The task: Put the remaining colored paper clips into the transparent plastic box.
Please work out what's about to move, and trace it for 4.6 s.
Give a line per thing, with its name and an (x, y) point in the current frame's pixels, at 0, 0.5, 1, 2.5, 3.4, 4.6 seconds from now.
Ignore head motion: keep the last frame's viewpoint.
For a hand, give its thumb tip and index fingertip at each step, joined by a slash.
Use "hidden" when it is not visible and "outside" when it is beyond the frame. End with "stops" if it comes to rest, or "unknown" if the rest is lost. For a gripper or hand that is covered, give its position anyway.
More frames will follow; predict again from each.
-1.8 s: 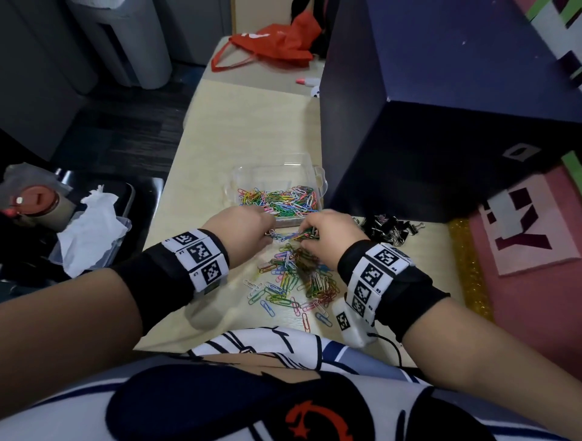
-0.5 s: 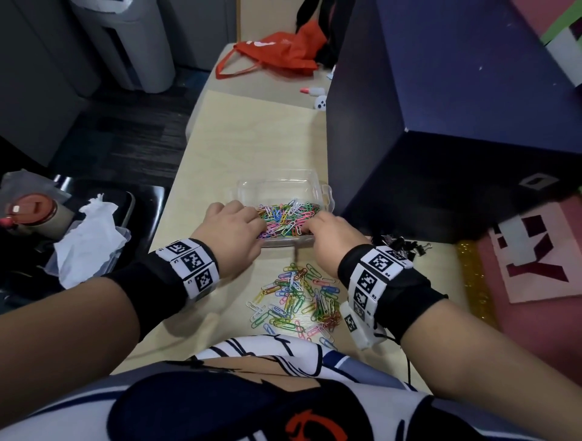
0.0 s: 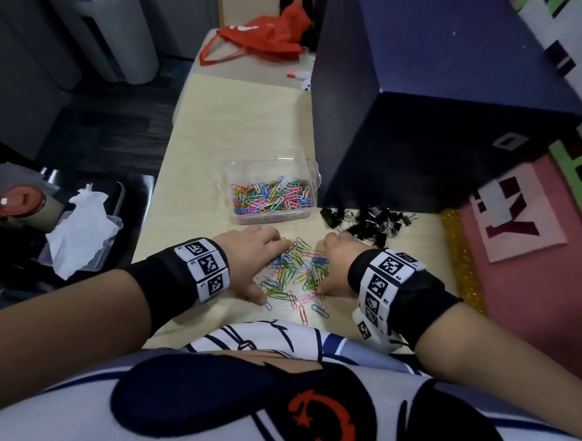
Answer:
bunch of colored paper clips: (295, 271) (292, 271) (292, 262) (278, 191) (280, 273) (284, 272)
left hand: (264, 298)/(288, 241) (270, 284)/(286, 237) (272, 280)/(280, 234) (260, 208)/(271, 194) (264, 273)/(278, 249) (271, 266)/(267, 258)
right hand: (320, 285)/(327, 243) (301, 304)/(316, 258) (291, 285)/(314, 244) (299, 207)/(281, 195) (298, 273)/(283, 254) (300, 270)/(293, 259)

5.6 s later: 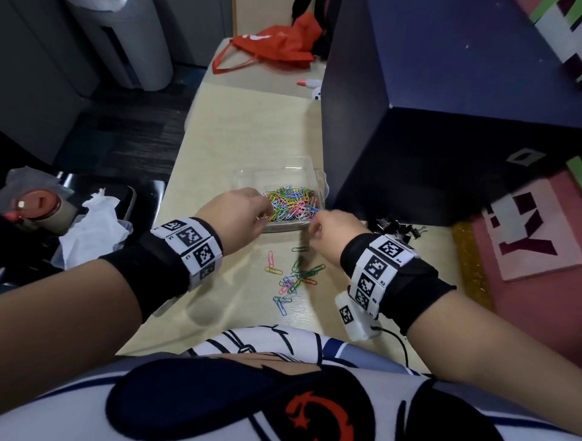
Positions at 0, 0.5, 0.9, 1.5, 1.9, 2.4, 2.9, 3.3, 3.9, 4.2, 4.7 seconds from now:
left hand: (267, 217)/(271, 211) (275, 284)/(269, 265) (270, 272)/(270, 267) (268, 253)/(279, 246) (269, 225)/(275, 218) (264, 261)/(263, 263) (268, 231)/(267, 231) (273, 222)/(277, 219) (259, 261)/(262, 261) (258, 262)/(257, 264) (265, 208)/(261, 207)
right hand: (316, 237)/(311, 228) (300, 279)/(301, 246) (307, 271)/(296, 260) (298, 217)/(296, 212) (289, 270)/(309, 243) (304, 272)/(295, 262) (299, 230)/(299, 231) (308, 270)/(316, 242) (304, 269)/(301, 258) (301, 270)/(307, 264) (302, 238)/(309, 238)

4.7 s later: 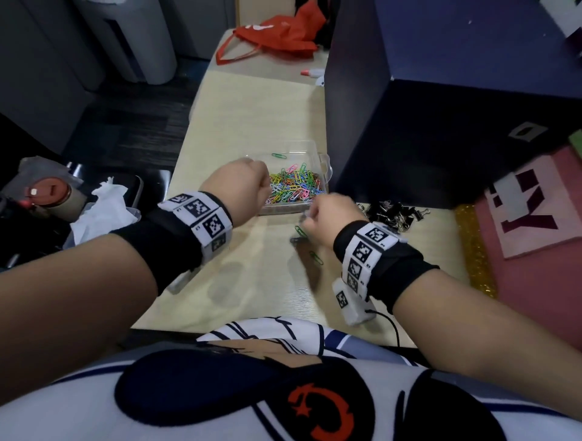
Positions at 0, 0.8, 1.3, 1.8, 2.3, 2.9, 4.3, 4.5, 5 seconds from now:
transparent plastic box: (285, 176) (285, 176) (285, 176) (283, 177) (282, 192) (281, 197) (264, 219) stops
bunch of colored paper clips: (290, 185) (290, 185) (290, 185) (290, 185) (288, 205) (284, 208) (255, 229) stops
left hand: (269, 188)/(265, 187) (280, 243)/(284, 237) (281, 221)/(277, 221) (266, 207)/(267, 205) (282, 228)/(286, 198) (285, 245)/(284, 198) (248, 213)/(240, 176) stops
right hand: (306, 218)/(312, 219) (320, 254)/(317, 251) (310, 216)/(312, 217) (321, 217)/(310, 201) (313, 215)/(296, 189) (321, 220)/(307, 201) (304, 218)/(296, 220) (304, 215)/(296, 216) (295, 214)/(291, 217)

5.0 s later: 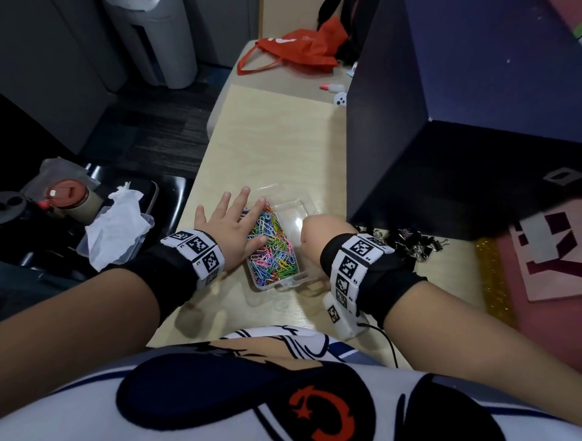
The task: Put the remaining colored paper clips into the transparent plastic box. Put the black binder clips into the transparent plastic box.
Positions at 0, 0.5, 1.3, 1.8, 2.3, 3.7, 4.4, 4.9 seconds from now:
transparent plastic box: (281, 239) (286, 238) (290, 224) (291, 212) (287, 203) (282, 201) stops
bunch of black binder clips: (408, 245) (408, 245) (393, 251) (375, 253) (355, 255) (314, 223) (351, 260) (339, 260)
left hand: (266, 234)/(263, 196) (283, 229)/(277, 193) (317, 259)/(322, 262) (271, 240)/(282, 241) (283, 234)/(293, 230) (272, 221)/(267, 212) (316, 260)/(320, 247) (301, 265)/(304, 258)
right hand: (312, 239)/(308, 240) (326, 232)/(327, 225) (364, 270)/(379, 240) (363, 274)/(386, 235) (363, 274)/(359, 240) (318, 235)/(309, 200) (370, 293)/(373, 240) (368, 266)/(361, 257)

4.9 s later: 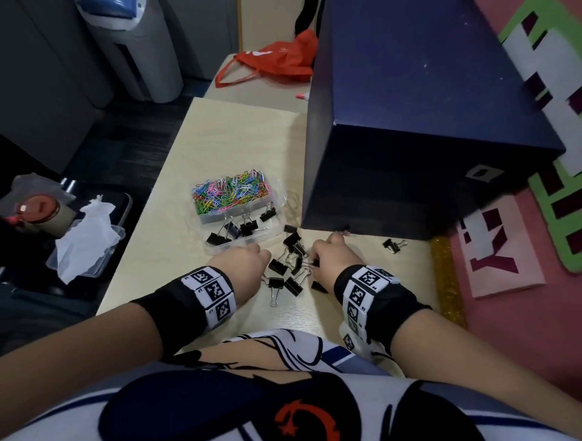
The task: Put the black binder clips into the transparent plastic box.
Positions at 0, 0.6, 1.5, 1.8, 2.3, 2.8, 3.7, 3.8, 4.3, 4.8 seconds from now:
bunch of black binder clips: (293, 264) (264, 224) (240, 226) (240, 226) (250, 219) (223, 223) stops
left hand: (251, 269)/(256, 263) (236, 231)/(235, 224) (256, 277)/(263, 271) (253, 273)/(260, 265) (227, 242)/(230, 240) (240, 273)/(253, 266) (238, 275)/(251, 267) (236, 272)/(250, 265) (220, 235)/(226, 211) (232, 272)/(239, 264)
right hand: (320, 268)/(315, 260) (273, 230)/(272, 214) (299, 267)/(299, 255) (303, 261)/(298, 254) (255, 226)/(255, 213) (304, 268)/(320, 243) (290, 271)/(289, 264) (288, 270)/(293, 260) (267, 223)/(280, 206) (269, 269)/(276, 251)

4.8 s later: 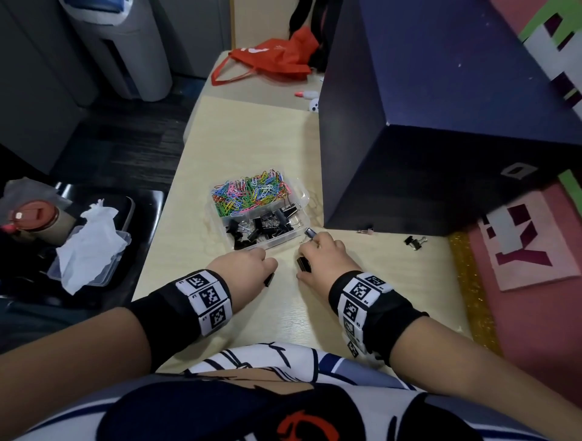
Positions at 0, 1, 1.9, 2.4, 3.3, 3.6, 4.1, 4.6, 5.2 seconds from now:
transparent plastic box: (258, 210) (258, 210) (258, 210) (258, 210) (258, 210) (258, 210) (261, 217) (267, 227) (278, 255)
left hand: (261, 276)/(265, 267) (249, 238)/(251, 225) (292, 275)/(311, 254) (285, 270)/(296, 259) (261, 251)/(264, 240) (245, 248)/(248, 230) (249, 266)/(253, 263) (232, 225)/(230, 195) (234, 233)/(237, 220)
right hand: (297, 271)/(302, 252) (292, 229)/(302, 215) (358, 252)/(366, 239) (350, 254)/(371, 226) (320, 267)/(312, 256) (297, 229)/(295, 216) (307, 270)/(303, 266) (320, 246)/(320, 244) (310, 241)/(290, 217)

